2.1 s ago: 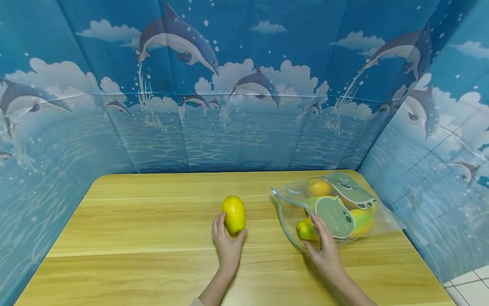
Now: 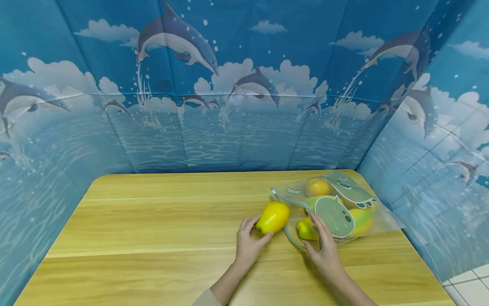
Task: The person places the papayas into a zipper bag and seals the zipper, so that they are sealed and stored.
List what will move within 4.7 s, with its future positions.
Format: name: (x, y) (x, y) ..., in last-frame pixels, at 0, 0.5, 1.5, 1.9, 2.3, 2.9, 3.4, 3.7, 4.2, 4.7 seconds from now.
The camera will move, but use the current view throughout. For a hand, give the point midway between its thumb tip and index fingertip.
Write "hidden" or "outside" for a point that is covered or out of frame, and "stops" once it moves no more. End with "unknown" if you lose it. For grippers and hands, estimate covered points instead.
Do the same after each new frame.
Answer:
small yellow papaya: (274, 218) (283, 215) (289, 207) (291, 205) (293, 203) stops
left hand: (275, 224) (287, 219) (294, 211) (297, 209) (296, 210) (297, 211) (298, 211) (294, 209) (282, 195) (286, 195)

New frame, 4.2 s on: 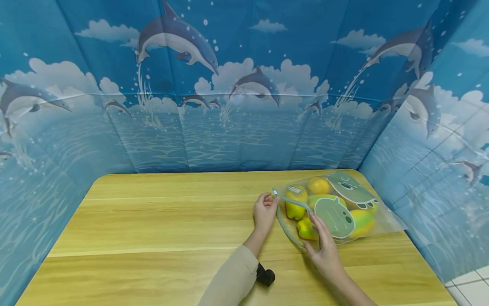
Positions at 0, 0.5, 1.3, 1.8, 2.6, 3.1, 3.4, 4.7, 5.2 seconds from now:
right hand: (315, 230) (315, 230) (311, 233) (314, 203) (294, 176) (285, 183) (284, 187) (286, 191) (287, 191)

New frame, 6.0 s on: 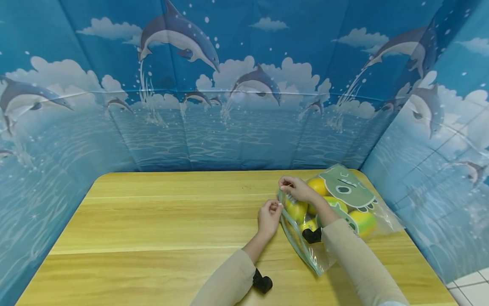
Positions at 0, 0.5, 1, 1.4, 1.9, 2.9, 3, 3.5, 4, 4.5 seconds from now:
left hand: (289, 205) (292, 211) (297, 219) (302, 230) (311, 248) (319, 269) (318, 268) (295, 213) stops
right hand: (288, 188) (289, 186) (289, 184) (289, 182) (291, 178) (292, 174) (292, 174) (292, 175) (290, 176) (296, 173)

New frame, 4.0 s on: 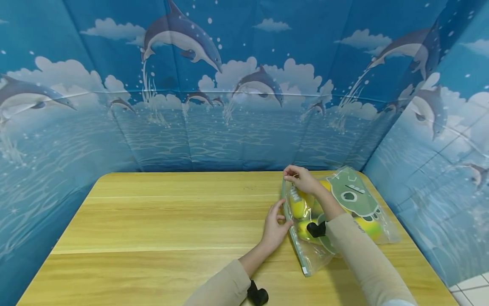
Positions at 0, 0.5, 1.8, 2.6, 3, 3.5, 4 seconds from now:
small yellow papaya: (300, 202) (300, 202) (300, 202) (298, 202) (289, 202) (267, 202) (243, 202)
clear zipper bag with green cartoon prints: (336, 217) (335, 217) (332, 218) (329, 218) (317, 220) (295, 221) (270, 222)
left hand: (296, 210) (295, 211) (295, 212) (294, 212) (283, 211) (263, 209) (244, 211)
right hand: (292, 178) (298, 174) (372, 193) (367, 197) (359, 200) (338, 208) (315, 213)

